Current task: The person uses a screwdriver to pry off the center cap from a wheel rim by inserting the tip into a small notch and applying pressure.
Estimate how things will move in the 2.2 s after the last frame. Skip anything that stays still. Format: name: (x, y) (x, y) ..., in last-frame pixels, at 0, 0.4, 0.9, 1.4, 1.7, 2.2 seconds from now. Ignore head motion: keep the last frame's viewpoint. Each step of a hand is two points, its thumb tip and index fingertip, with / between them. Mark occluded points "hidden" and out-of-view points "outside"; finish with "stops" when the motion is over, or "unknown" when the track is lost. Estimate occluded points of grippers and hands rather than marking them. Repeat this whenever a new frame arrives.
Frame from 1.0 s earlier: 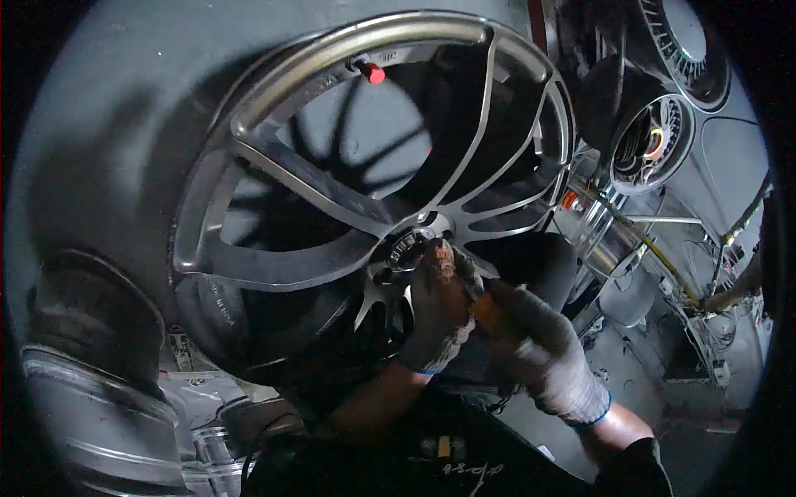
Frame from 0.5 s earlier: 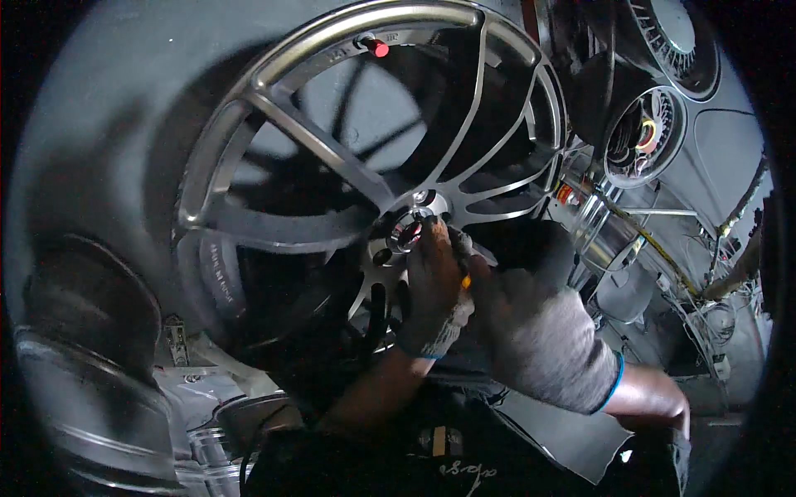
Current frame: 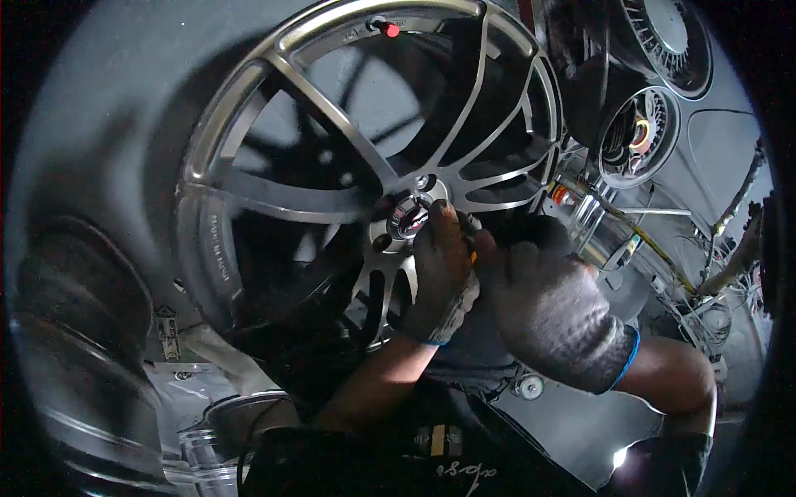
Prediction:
left hand: (463, 228)/(454, 216) (445, 211)/(460, 220) (436, 204)/(457, 211) (445, 194)/(462, 203) stops
right hand: (513, 293)/(494, 235) (508, 293)/(494, 260) (517, 296)/(500, 261) (526, 293)/(505, 274) (527, 313)/(519, 277) (520, 303)/(522, 269)

